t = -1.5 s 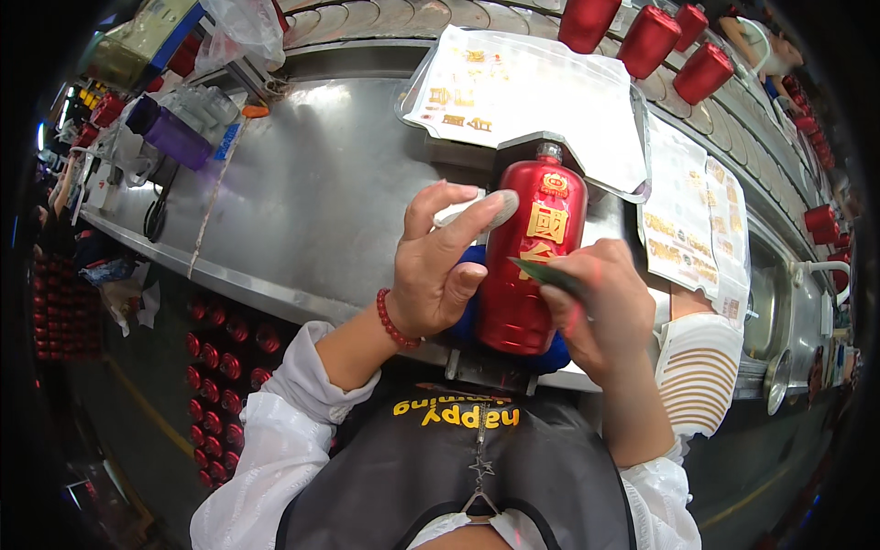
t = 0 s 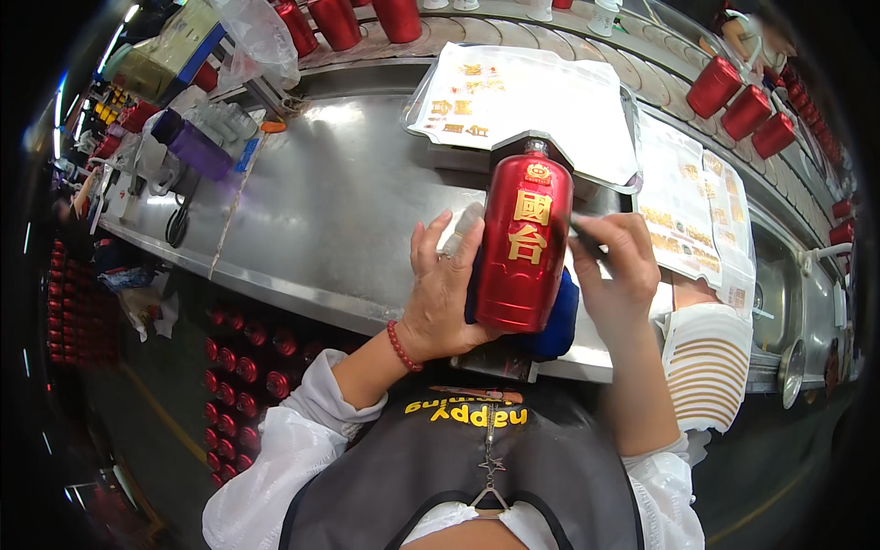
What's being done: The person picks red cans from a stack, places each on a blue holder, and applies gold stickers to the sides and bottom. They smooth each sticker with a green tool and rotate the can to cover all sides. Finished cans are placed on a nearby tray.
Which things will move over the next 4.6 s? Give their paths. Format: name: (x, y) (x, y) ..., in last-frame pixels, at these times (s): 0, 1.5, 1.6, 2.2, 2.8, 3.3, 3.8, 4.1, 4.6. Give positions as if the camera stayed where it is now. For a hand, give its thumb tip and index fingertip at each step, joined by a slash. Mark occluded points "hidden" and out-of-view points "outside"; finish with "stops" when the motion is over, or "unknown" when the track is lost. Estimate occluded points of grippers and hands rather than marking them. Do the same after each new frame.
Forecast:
gold dragon decal with green emblem: (679, 249) (679, 249) (679, 249) (679, 249) (682, 247) (691, 254) (706, 224) (692, 193) (694, 177)
left hand: (515, 321)/(478, 221) (508, 334)/(538, 292) (502, 336)/(532, 299) (494, 338)/(520, 300) (506, 317)/(529, 278) (507, 316)/(530, 277) (507, 319)/(531, 278) (506, 327)/(528, 288) (500, 321)/(531, 268)
right hand: (567, 243)/(581, 228) (713, 186)/(708, 184) (701, 180)/(702, 182) (722, 252)/(719, 253) (712, 255)/(717, 277) (730, 256)/(735, 256) (746, 201)/(753, 200) (716, 185)/(723, 187) (723, 156)/(732, 156)

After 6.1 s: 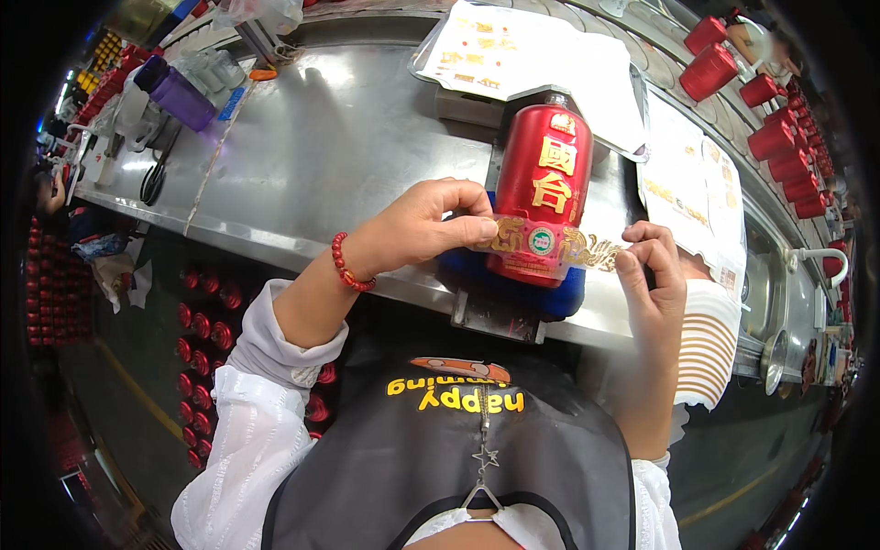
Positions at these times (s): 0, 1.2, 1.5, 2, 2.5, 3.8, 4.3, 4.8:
green scraper card: hidden hidden hidden (593, 244) (593, 244) (593, 244) (578, 278) (578, 278)
left hand: (495, 229)/(482, 237) (500, 222)/(484, 227) (500, 219)/(482, 226) (529, 226)/(495, 162) (528, 227)/(497, 159) (516, 259)/(496, 159) (512, 243)/(496, 160) (496, 281)/(518, 253)
right hand: (615, 255)/(624, 265) (599, 254)/(608, 265) (593, 247)/(602, 252) (562, 231)/(584, 209) (557, 247)/(581, 210) (549, 269)/(582, 186) (574, 254)/(579, 244) (578, 259)/(582, 253)

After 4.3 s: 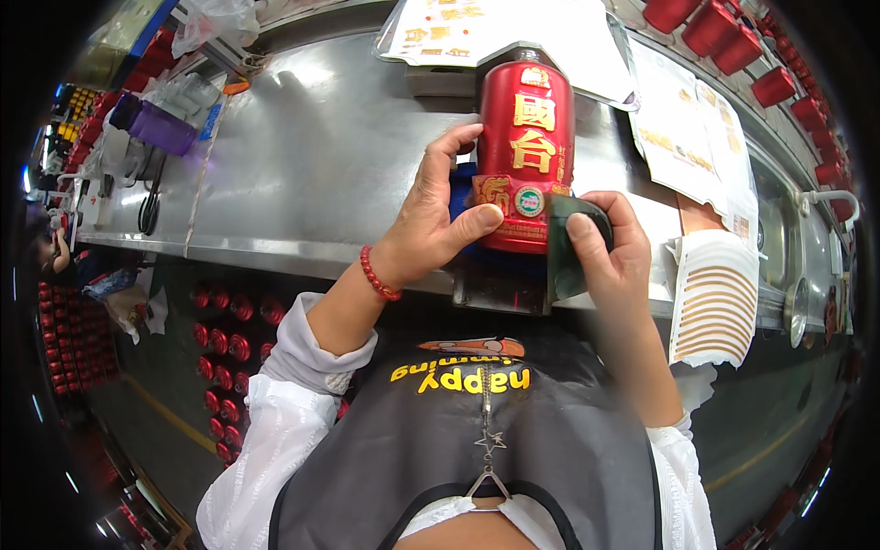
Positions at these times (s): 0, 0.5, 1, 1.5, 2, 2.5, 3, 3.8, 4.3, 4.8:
green scraper card: (575, 242) (577, 242) (569, 236) (568, 234) (568, 234) (566, 234) hidden hidden hidden (617, 219)
gold dragon decal with green emblem: (528, 202) (529, 205) (535, 201) (529, 195) (524, 194) (530, 198) (546, 206) (508, 200) stops
left hand: (500, 214)/(474, 129) (492, 255)/(510, 223) (504, 235)/(517, 188) (515, 247)/(483, 173) (518, 249)/(473, 172) (517, 256)/(478, 178) (534, 246)/(524, 149) (520, 256)/(465, 154) (523, 254)/(474, 147) (524, 257)/(466, 148)
right hand: (571, 217)/(576, 206) (577, 223)/(582, 215) (582, 215)/(585, 205) (588, 211)/(586, 204) (590, 212)/(590, 203) (587, 211)/(588, 203) (595, 231)/(595, 181) (578, 257)/(557, 205) (577, 248)/(558, 195) (603, 226)/(614, 184)

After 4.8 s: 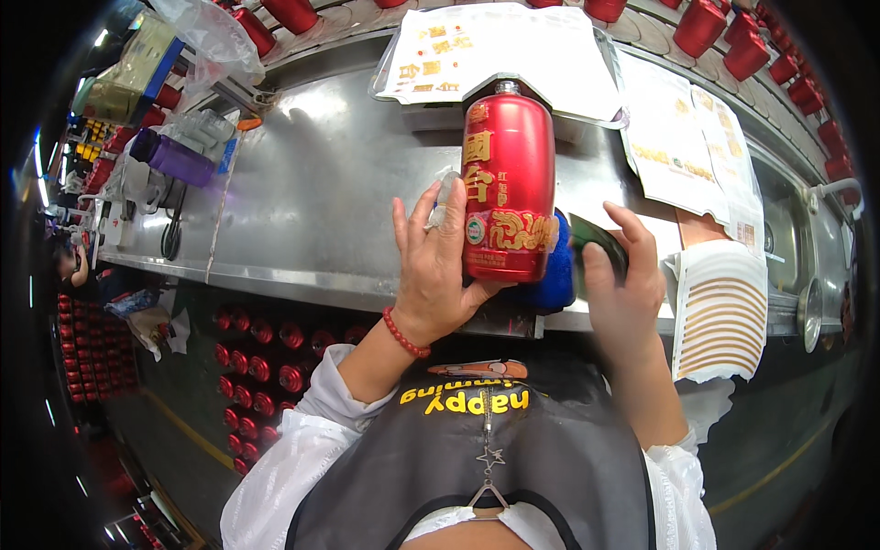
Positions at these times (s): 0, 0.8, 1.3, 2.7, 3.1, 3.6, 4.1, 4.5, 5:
green scraper card: (594, 245) (586, 260) (572, 229) (574, 244) (575, 246) (576, 247) (577, 248) (579, 247) (583, 242)
gold dragon decal with green emblem: (498, 230) (522, 232) (526, 232) (529, 233) (518, 232) (521, 232) (509, 230) stops
left hand: (517, 284)/(455, 184) (521, 296)/(519, 232) (510, 274)/(530, 243) (526, 284)/(523, 226) (516, 227)/(468, 149) (508, 221)/(473, 147) (486, 238)/(467, 179) (441, 222)/(469, 222) (444, 258)/(456, 231)
right hand: (590, 250)/(598, 207) (584, 234)/(584, 224) (566, 211)/(577, 199) (570, 222)/(572, 222) (572, 224)/(572, 227) unknown

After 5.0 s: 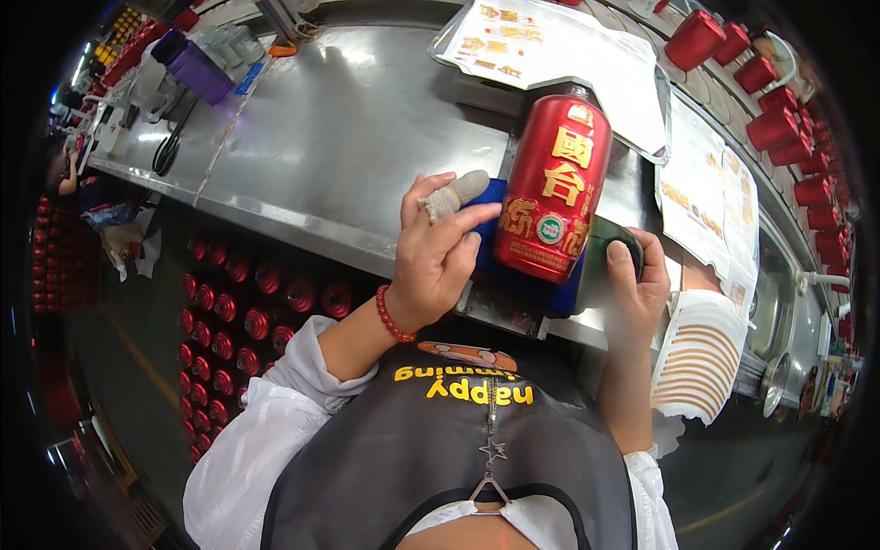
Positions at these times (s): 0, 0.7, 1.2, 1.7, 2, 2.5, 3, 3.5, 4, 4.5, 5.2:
green scraper card: (605, 258) (590, 279) (592, 265) (591, 256) (575, 241) (608, 246) (581, 266) hidden hidden hidden hidden
left hand: (473, 237)/(493, 214) (522, 271)/(518, 171) (536, 283)/(518, 158) (535, 279)/(506, 164) (538, 274)/(518, 156) (541, 282)/(511, 163) (532, 272)/(509, 159) (530, 262)/(578, 268) (600, 383)/(622, 383) (650, 392)/(635, 398) (639, 397)/(630, 401)
right hand: (612, 244)/(614, 237) (601, 265)/(600, 254) (604, 252)/(612, 227) (607, 240)/(609, 210) (589, 221)/(590, 190) (615, 232)/(622, 206) (592, 253)/(600, 232) (660, 303)/(651, 277) (683, 405)/(684, 384) (665, 414)/(669, 400) (666, 409)/(671, 392)

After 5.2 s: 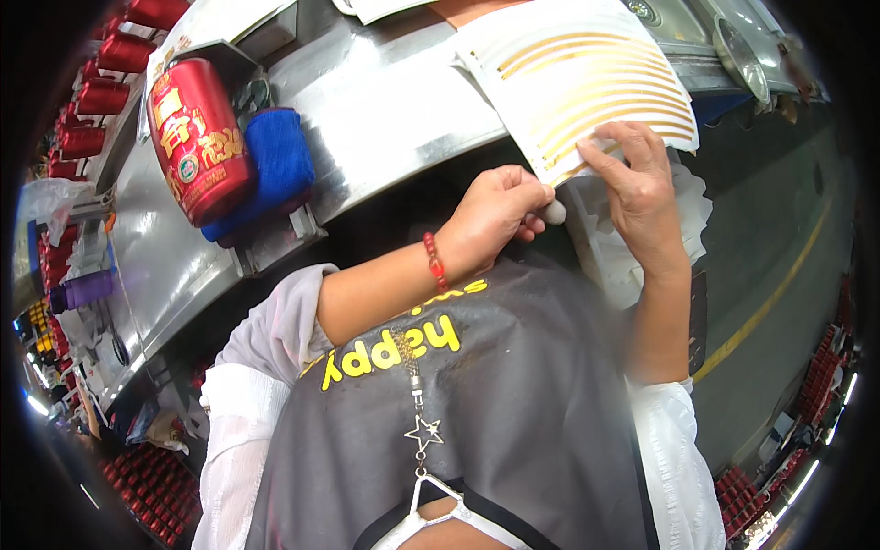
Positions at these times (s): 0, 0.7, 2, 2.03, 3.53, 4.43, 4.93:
thin gold strip decal: (584, 165) (569, 202) (236, 202) (238, 200) (252, 188) (256, 188) (265, 153)
left hand: (549, 187)/(546, 200) (545, 210)/(543, 209) (209, 225)/(212, 226) (211, 223)/(213, 225) (220, 212)/(215, 220) (239, 242)/(218, 219) (246, 213)/(226, 185)
right hand: (608, 172)/(588, 148) (592, 202)/(588, 190) (247, 199)/(252, 185) (248, 197)/(254, 182) (256, 180)/(278, 160) (256, 175)/(288, 159) (263, 173)/(297, 160)

